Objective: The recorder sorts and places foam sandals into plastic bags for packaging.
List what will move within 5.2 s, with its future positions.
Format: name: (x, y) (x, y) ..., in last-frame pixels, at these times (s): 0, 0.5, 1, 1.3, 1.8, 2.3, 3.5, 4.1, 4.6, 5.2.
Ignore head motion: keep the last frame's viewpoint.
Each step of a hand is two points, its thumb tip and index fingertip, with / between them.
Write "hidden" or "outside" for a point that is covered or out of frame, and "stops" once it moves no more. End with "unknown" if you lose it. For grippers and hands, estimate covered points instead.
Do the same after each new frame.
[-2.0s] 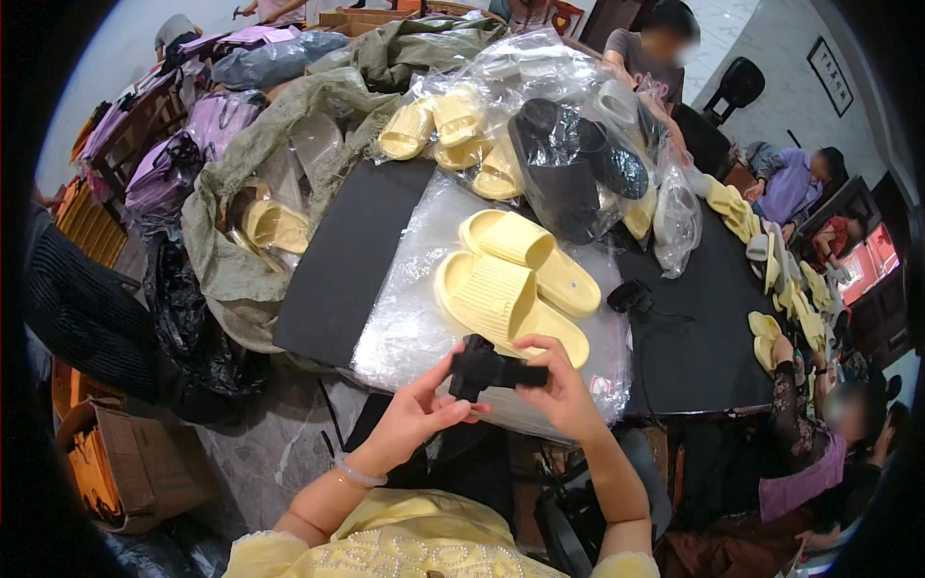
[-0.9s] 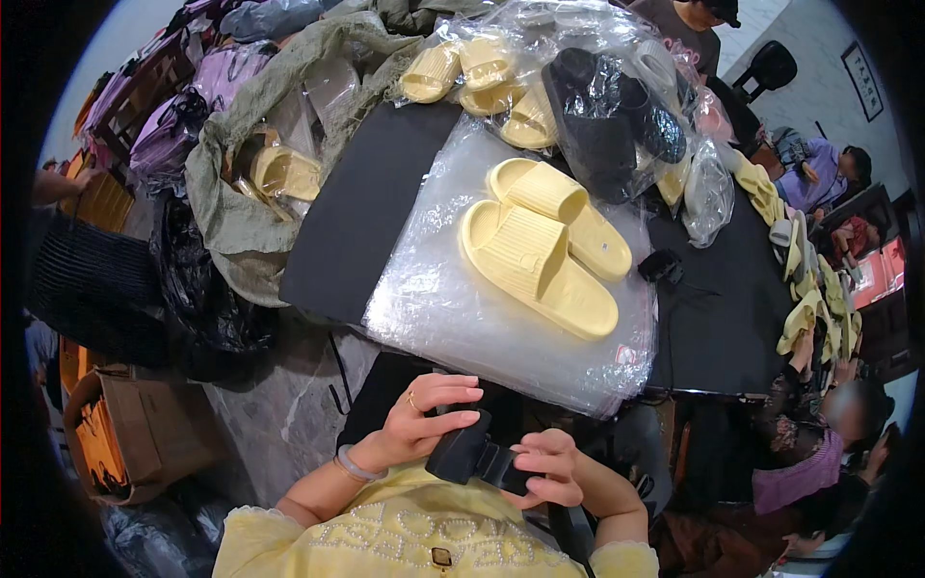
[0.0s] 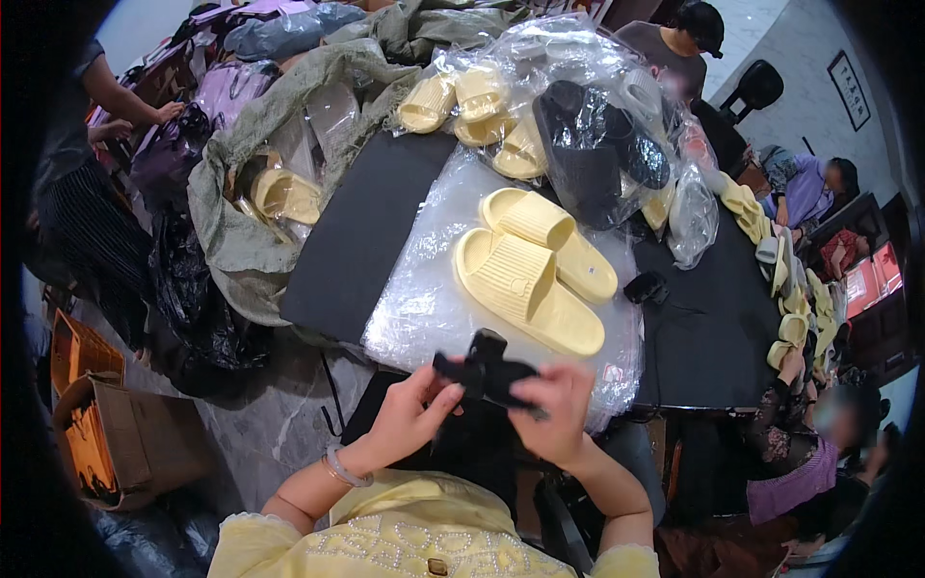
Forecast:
black wrist camera with strap: (484, 373) (468, 328) (462, 337) (453, 353) (410, 405) (397, 440) hidden hidden hidden hidden
left hand: (454, 394)/(458, 360) (472, 381)/(487, 356) (460, 347)/(470, 320) (465, 368)/(469, 320) (396, 389)/(380, 291) (368, 476)/(346, 307) (522, 555)/(533, 576) (552, 519)/(558, 535) (506, 446)/(531, 445) (242, 327)/(240, 346)
right hand: (510, 399)/(521, 384) (484, 350)/(490, 326) (484, 379)/(480, 359) (469, 395)/(468, 379) (431, 429)/(428, 412) (423, 458)/(419, 442) (547, 439)/(536, 438) (396, 454)/(392, 441) (407, 463)/(383, 454) (398, 459)/(380, 379)

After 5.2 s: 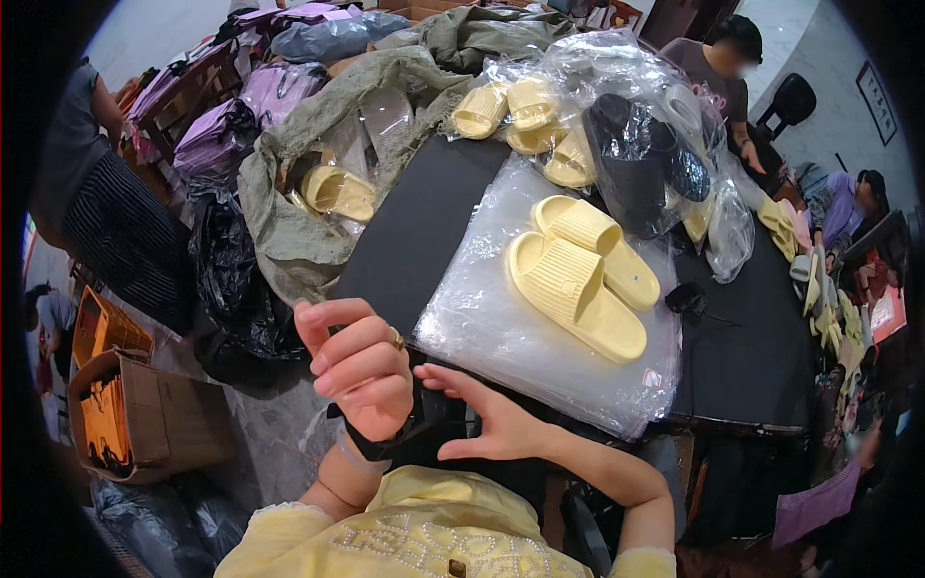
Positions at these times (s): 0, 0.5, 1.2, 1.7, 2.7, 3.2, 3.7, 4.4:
left hand: (301, 304)/(302, 319) (452, 361)/(466, 399) (489, 392)/(498, 401) outside outside unknown
right hand: (440, 448)/(428, 369) (451, 470)/(437, 458) (667, 321)/(680, 290) (848, 454)/(884, 426) unknown

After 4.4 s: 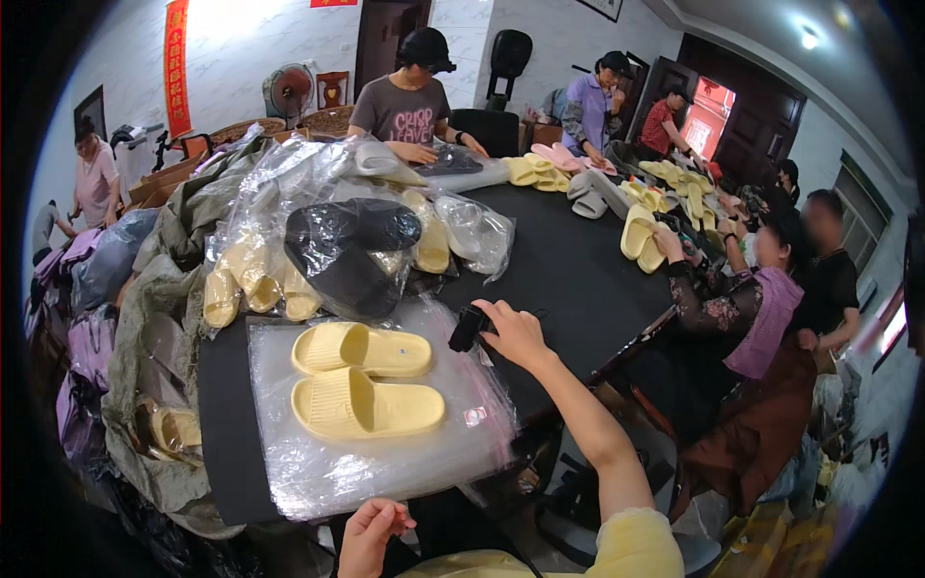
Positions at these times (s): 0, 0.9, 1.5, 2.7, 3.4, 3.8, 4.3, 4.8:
black wrist camera with strap: (470, 327) (424, 472) (411, 463) (395, 455) (385, 454) (377, 427) (401, 440) (422, 427)
left hand: (388, 510)/(402, 510) (409, 470)/(415, 457) (398, 456)/(397, 440) (378, 456)/(378, 428) (363, 451)/(369, 429) (347, 454)/(356, 440) (392, 482)/(370, 481) (411, 479)/(391, 474)
right hand: (488, 333)/(478, 304) (459, 478)/(451, 446) (427, 471)/(425, 470) (373, 473)/(343, 435) (370, 486)/(328, 470) (357, 447)/(329, 397) (365, 475)/(332, 448) (393, 430)/(359, 404)

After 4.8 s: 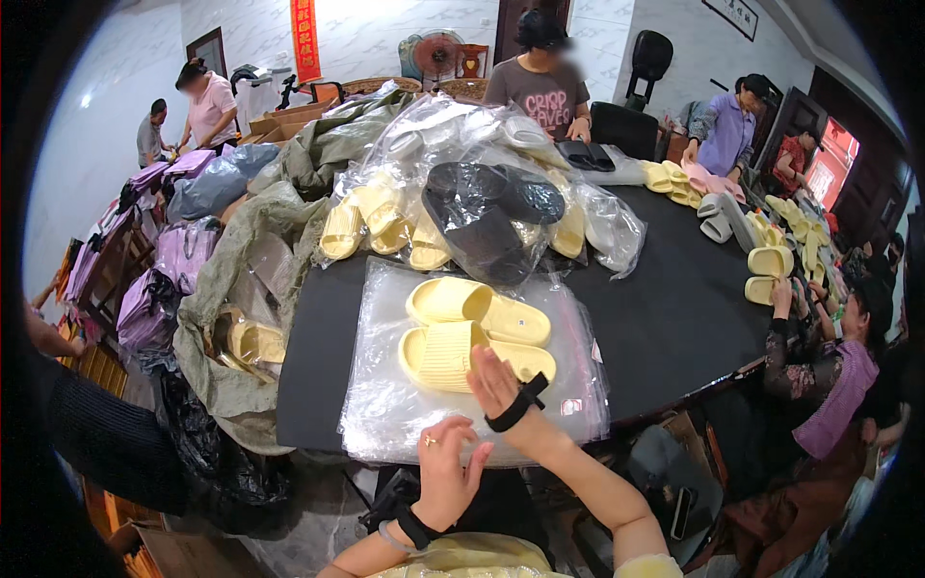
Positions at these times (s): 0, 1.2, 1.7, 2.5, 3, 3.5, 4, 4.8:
black wrist camera with strap: (520, 402) (515, 421) (543, 454) hidden hidden hidden hidden hidden
left hand: (495, 449)/(479, 439) (535, 475)/(520, 464) (553, 495)/(537, 485) (521, 511)/(512, 519) (506, 520)/(518, 507) (502, 530)/(519, 517) (498, 549)/(536, 520) (408, 428)/(388, 396)
right hand: (491, 397)/(470, 363) (502, 390)/(576, 338) (534, 375)/(530, 346) (430, 552)/(408, 545) outside/(422, 577) outside outside (589, 388)/(592, 366)

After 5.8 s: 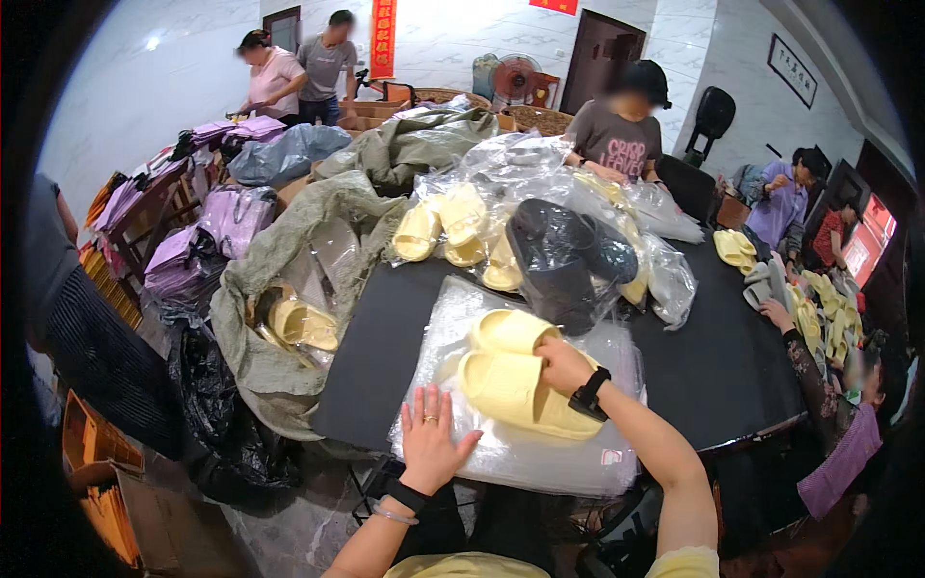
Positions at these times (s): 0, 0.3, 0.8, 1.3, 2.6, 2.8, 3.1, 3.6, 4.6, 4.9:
pair of yellow foam sandals: (529, 374) (493, 387) (524, 406) (698, 387) (712, 380) stops
black sandals in a clear plastic bag: (568, 260) (568, 260) (568, 260) (568, 260) (624, 305) (632, 306) (567, 330) (527, 377) (536, 381) (536, 381)
right hand: (543, 364)/(533, 354) (509, 372)/(499, 365) (544, 394)/(542, 387) (704, 378)/(703, 376) (630, 292)/(636, 298) (636, 299)/(638, 301) (603, 351)/(593, 333) (544, 391)/(538, 358) (550, 545)/(552, 542) (528, 531)/(531, 528)

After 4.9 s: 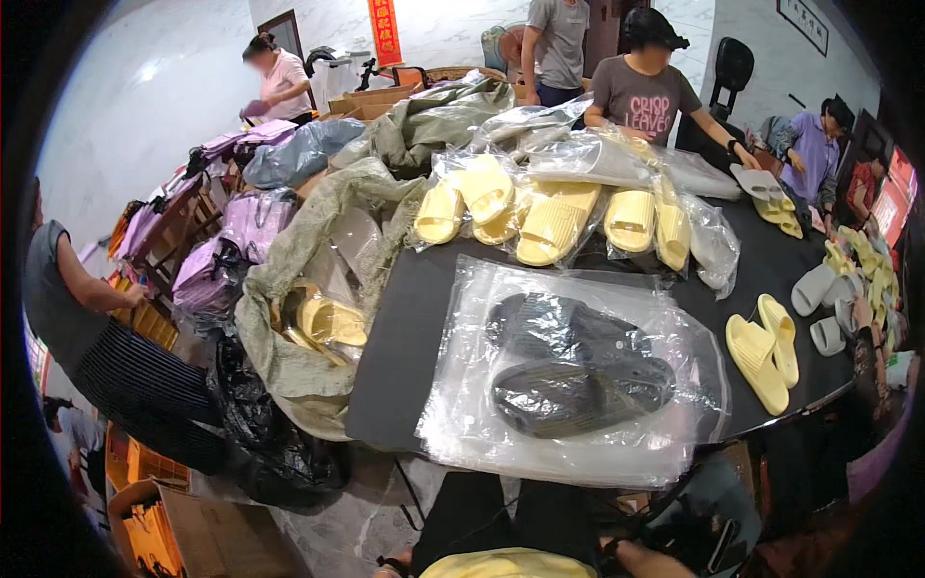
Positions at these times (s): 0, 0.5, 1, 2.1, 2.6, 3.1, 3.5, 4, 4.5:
left hand: (400, 539)/(408, 545) (428, 484)/(426, 483) (399, 497)/(408, 504) (481, 434)/(464, 398) stops
right hand: (575, 519)/(578, 515) (607, 464)/(608, 463) (606, 517)/(605, 515) (665, 350)/(659, 319) (654, 311)/(649, 316) (652, 324)/(642, 325) (651, 325)/(644, 322) (655, 322)/(652, 324) (650, 322)/(641, 322)

